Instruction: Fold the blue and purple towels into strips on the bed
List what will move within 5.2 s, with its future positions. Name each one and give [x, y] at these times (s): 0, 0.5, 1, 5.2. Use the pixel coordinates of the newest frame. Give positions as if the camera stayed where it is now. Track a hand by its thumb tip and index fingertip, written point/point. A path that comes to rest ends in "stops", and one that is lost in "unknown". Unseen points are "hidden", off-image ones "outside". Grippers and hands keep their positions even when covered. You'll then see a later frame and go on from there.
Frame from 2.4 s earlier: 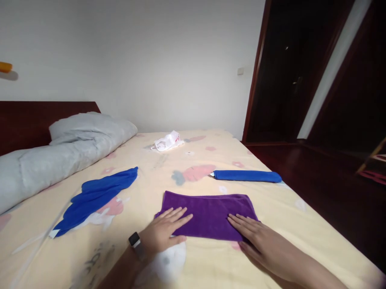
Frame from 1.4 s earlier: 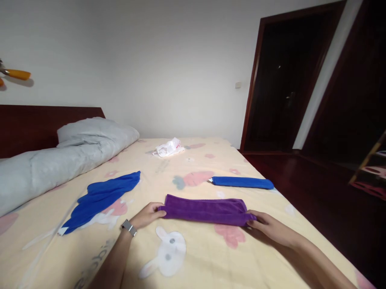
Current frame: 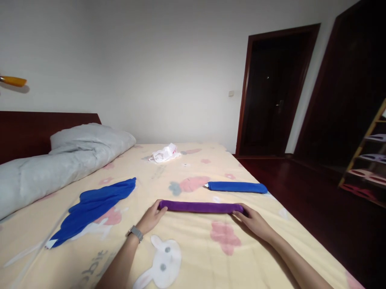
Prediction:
purple towel: [201, 207] [204, 209] [217, 202] [240, 194]
blue towel: [93, 207] [93, 207] [93, 207] outside
left hand: [166, 208]/[167, 204] [168, 203]/[166, 207] [182, 195]/[181, 197] outside
right hand: [234, 210]/[232, 209] [238, 203]/[237, 208] [262, 191]/[258, 195] outside

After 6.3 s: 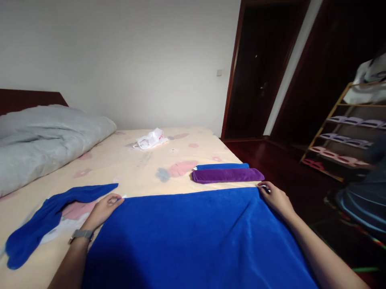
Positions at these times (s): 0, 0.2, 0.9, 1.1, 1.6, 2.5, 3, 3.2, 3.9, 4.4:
blue towel: [199, 242] [197, 242] [185, 239] [192, 241] [199, 241] [147, 244] [135, 269] outside hidden [204, 248]
left hand: [125, 198]/[121, 199] [120, 195]/[119, 195] outside outside/[337, 285] [294, 275]/[296, 277] outside outside unknown
right hand: [260, 187]/[258, 185] [262, 190]/[256, 186] [260, 190]/[259, 187] [264, 192]/[260, 190] [267, 182]/[254, 187] [120, 202]/[124, 200] [114, 195]/[121, 191] [160, 184]/[166, 172] unknown

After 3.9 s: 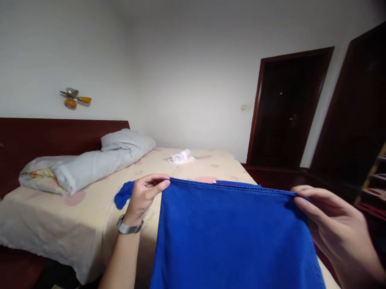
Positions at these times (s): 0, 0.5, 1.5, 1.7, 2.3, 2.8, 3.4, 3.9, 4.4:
blue towel: [232, 245] [218, 230] [220, 233] [220, 230] [219, 227] [217, 218] [217, 227] [218, 225] [217, 218]
left hand: [169, 182]/[168, 177] [195, 191]/[196, 191] [196, 196]/[194, 197] [196, 193]/[197, 193] [194, 195]/[195, 192] [189, 247]/[192, 238] [182, 251]/[186, 246] [185, 237]/[185, 238] [187, 229]/[185, 234]
right hand: [293, 201]/[298, 193] [234, 193]/[234, 195] [238, 197]/[234, 196] [239, 196]/[235, 194] [233, 198]/[233, 193] [262, 267]/[251, 257] [267, 278]/[254, 264] [264, 270]/[254, 253] [256, 242]/[254, 249]

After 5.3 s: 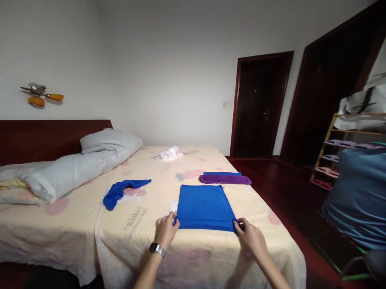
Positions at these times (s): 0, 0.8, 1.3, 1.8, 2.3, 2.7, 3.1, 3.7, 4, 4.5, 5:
left hand: [176, 220]/[177, 217] [190, 236]/[190, 217] [180, 232]/[182, 217] [204, 230]/[208, 217] [197, 201]/[199, 192] [190, 192]/[190, 183] [186, 185]/[187, 182] [181, 221]/[190, 215] [175, 227]/[186, 222] [180, 226]/[180, 225] [178, 223]/[176, 214]
right hand: [234, 221]/[236, 224] [219, 235]/[217, 220] [233, 232]/[229, 219] [211, 231]/[204, 217] [211, 199]/[208, 192] [216, 191]/[213, 184] [220, 186]/[217, 184] [231, 224]/[221, 215] [240, 230]/[226, 224] [239, 229]/[235, 229] [239, 225]/[238, 221]

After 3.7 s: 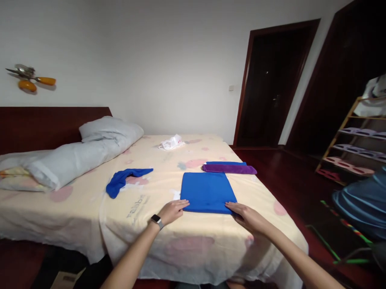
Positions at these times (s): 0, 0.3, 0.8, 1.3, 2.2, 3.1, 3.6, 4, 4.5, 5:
blue towel: [207, 193] [207, 198] [209, 201] [209, 201] [207, 201] [208, 199] stops
left hand: [183, 209]/[192, 204] [177, 216]/[189, 211] [182, 215]/[183, 214] [180, 212]/[178, 203] [210, 226]/[209, 208] [181, 219]/[189, 206] [206, 208]/[208, 200] [197, 190]/[198, 179] [186, 183]/[188, 178] [183, 209]/[190, 203]
right hand: [234, 214]/[224, 205] [243, 220]/[230, 213] [243, 219]/[239, 219] [242, 214]/[241, 210] [216, 224]/[213, 208] [241, 221]/[230, 204] [210, 207]/[204, 197] [218, 185]/[214, 178] [231, 182]/[226, 178] [237, 216]/[227, 206]

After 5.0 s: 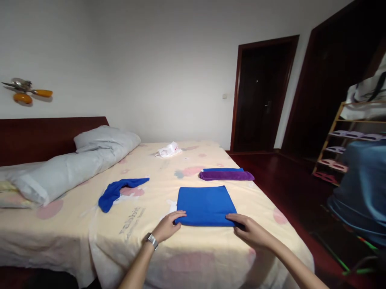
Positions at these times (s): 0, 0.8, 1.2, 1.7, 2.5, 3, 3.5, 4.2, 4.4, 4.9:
blue towel: [205, 206] [207, 207] [205, 204] [205, 203] [206, 201] [206, 198] [206, 197] [205, 195] [204, 197] [206, 192]
left hand: [180, 221]/[187, 214] [180, 218]/[181, 215] [180, 207]/[180, 201] [192, 209]/[194, 201] [182, 213]/[190, 203] [184, 211]/[187, 200] [182, 196]/[182, 190] [199, 199]/[202, 191] [200, 208]/[204, 193] [186, 193]/[188, 190]
right hand: [237, 226]/[225, 216] [237, 217]/[231, 214] [232, 206]/[231, 204] [217, 210]/[214, 203] [231, 211]/[224, 204] [230, 199]/[229, 198] [229, 200]/[230, 193] [214, 195]/[209, 189] [212, 202]/[206, 191] [226, 194]/[222, 190]

